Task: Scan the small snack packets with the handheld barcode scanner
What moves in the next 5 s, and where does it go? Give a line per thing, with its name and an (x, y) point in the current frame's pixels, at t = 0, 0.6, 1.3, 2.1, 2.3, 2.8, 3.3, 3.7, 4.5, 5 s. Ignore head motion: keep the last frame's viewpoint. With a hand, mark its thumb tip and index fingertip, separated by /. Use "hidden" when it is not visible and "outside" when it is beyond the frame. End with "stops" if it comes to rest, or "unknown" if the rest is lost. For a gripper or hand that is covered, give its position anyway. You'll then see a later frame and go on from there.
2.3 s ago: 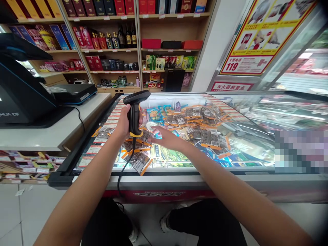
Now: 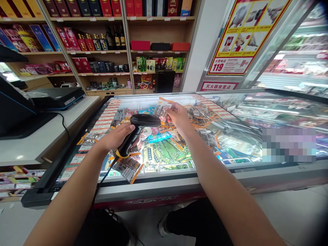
black and yellow barcode scanner: (137, 130) (136, 128) (116, 112) (140, 131) (140, 132) (116, 111) (115, 112) (118, 113) (139, 129) (139, 128)
orange-edged snack packet: hidden hidden (129, 142) (161, 112) (161, 112) (160, 149) stops
orange-edged snack packet: hidden hidden hidden hidden hidden hidden (130, 137) (135, 130) (161, 109) (162, 108)
left hand: (137, 125)/(135, 140) (136, 124)/(133, 141) (109, 100)/(121, 113) (141, 127)/(137, 137) (142, 128)/(138, 138) (111, 101)/(122, 112) (107, 98)/(121, 110) (113, 101)/(124, 112) (138, 125)/(136, 141) (137, 126)/(135, 140)
right hand: (162, 107)/(169, 110) (164, 107)/(167, 109) (130, 144)/(130, 133) (159, 110)/(166, 108) (159, 110)/(165, 108) (155, 129)/(156, 123) (124, 141)/(126, 129) (129, 136)/(134, 124) (161, 105)/(164, 105) (162, 104)/(166, 105)

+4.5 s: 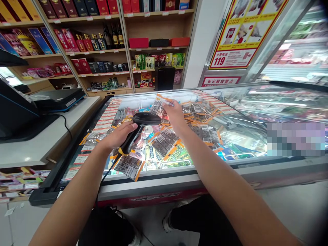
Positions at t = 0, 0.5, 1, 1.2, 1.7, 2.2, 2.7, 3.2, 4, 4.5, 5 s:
black and yellow barcode scanner: (139, 128) (139, 126) (118, 113) (115, 111) (117, 112) (116, 112) (118, 114) (132, 123) (138, 128) (125, 117) (116, 111)
orange-edged snack packet: (161, 107) (162, 106) (167, 127) hidden hidden hidden hidden hidden hidden hidden hidden
orange-edged snack packet: hidden hidden hidden hidden hidden hidden (131, 138) (155, 111) (160, 108) (165, 124) (161, 128)
left hand: (138, 124)/(136, 139) (137, 124)/(135, 139) (114, 103)/(125, 115) (107, 98)/(120, 111) (110, 100)/(123, 110) (109, 100)/(121, 111) (112, 101)/(124, 113) (134, 118)/(133, 132) (140, 124)/(137, 133) (122, 108)/(130, 119) (109, 99)/(122, 110)
right hand: (161, 102)/(164, 103) (161, 102)/(166, 103) (163, 121)/(164, 119) (151, 126)/(149, 119) (157, 137)/(159, 126) (168, 135)/(167, 125) (132, 141)/(138, 133) (155, 110)/(160, 109) (160, 106)/(165, 105) (165, 119)/(166, 112) (125, 148)/(125, 133)

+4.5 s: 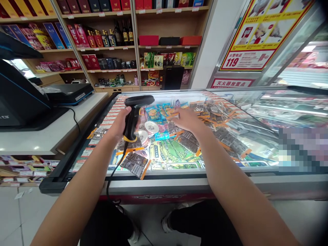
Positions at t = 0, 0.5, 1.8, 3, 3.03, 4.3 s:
black and yellow barcode scanner: (135, 114) (126, 108) (134, 113) (143, 121) (143, 120) (117, 104)
orange-edged snack packet: (131, 143) (131, 141) (172, 119) hidden hidden hidden
orange-edged snack packet: (136, 164) (136, 164) (136, 164) (172, 106) (172, 107) hidden
left hand: (133, 105)/(139, 117) (120, 95)/(132, 107) (134, 107)/(137, 118) (145, 116)/(144, 125) (145, 115)/(144, 125) (109, 93)/(121, 105)
right hand: (174, 118)/(175, 112) (131, 145)/(132, 131) (169, 115)/(173, 102) (173, 101)/(175, 105) (173, 102)/(175, 105) (146, 123)/(146, 116)

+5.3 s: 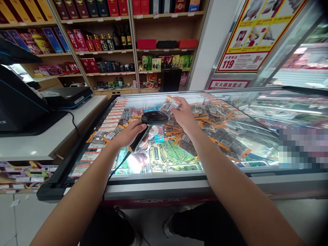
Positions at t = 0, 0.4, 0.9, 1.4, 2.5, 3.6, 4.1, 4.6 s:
black and yellow barcode scanner: (147, 126) (148, 127) (147, 127) (120, 110) (132, 118) (133, 119) (119, 112) (98, 107)
orange-edged snack packet: (170, 107) (170, 107) (172, 107) (184, 113) hidden hidden hidden hidden
orange-edged snack packet: hidden hidden hidden hidden (160, 108) (163, 107) (196, 110) hidden
left hand: (149, 125)/(146, 132) (151, 127)/(147, 136) (149, 125)/(145, 133) (113, 97)/(125, 109) (129, 112)/(138, 122) (130, 114)/(140, 122) (112, 100)/(123, 112) (86, 97)/(102, 106)
right hand: (171, 108)/(171, 99) (172, 109)/(172, 99) (174, 107)/(176, 95) (179, 109)/(177, 104) (159, 111)/(166, 116) (165, 108)/(164, 106) (190, 107)/(192, 104) (115, 135)/(125, 128)

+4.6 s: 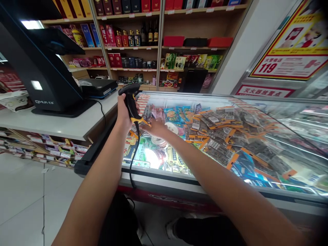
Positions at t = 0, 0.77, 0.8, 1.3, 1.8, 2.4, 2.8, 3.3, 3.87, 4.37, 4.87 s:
black and yellow barcode scanner: (131, 100) (163, 114) (163, 115) (166, 115) (162, 114) (131, 99) (108, 98) (135, 100) (179, 126) (179, 126) (161, 114)
orange-edged snack packet: (145, 126) (191, 109) (191, 109) (190, 111) (200, 107) (216, 112) hidden hidden hidden hidden hidden
orange-edged snack packet: hidden (127, 128) (127, 128) (127, 128) (127, 128) (129, 127) (130, 126) (156, 114) (202, 104) (207, 103) (233, 116)
left hand: (123, 89)/(135, 99) (162, 107)/(167, 119) (162, 108)/(167, 119) (165, 110)/(171, 119) (162, 107)/(167, 117) (126, 88)/(137, 98) (101, 87)/(113, 96) (129, 86)/(140, 98) (181, 124)/(176, 133) (181, 123)/(176, 132) (161, 105)/(164, 116)
right hand: (139, 129)/(148, 124) (190, 108)/(193, 111) unknown

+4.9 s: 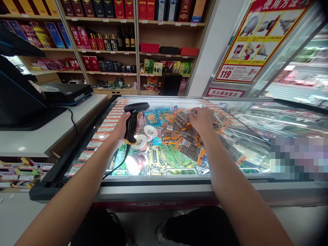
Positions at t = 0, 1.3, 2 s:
black and yellow barcode scanner: (133, 119) (229, 95) (199, 116)
orange-edged snack packet: hidden (174, 115) (161, 110)
left hand: (132, 110)/(137, 121) (181, 112)/(173, 116) (163, 109)/(156, 107)
right hand: (191, 113)/(190, 111) (231, 86)/(222, 92) (194, 112)/(190, 116)

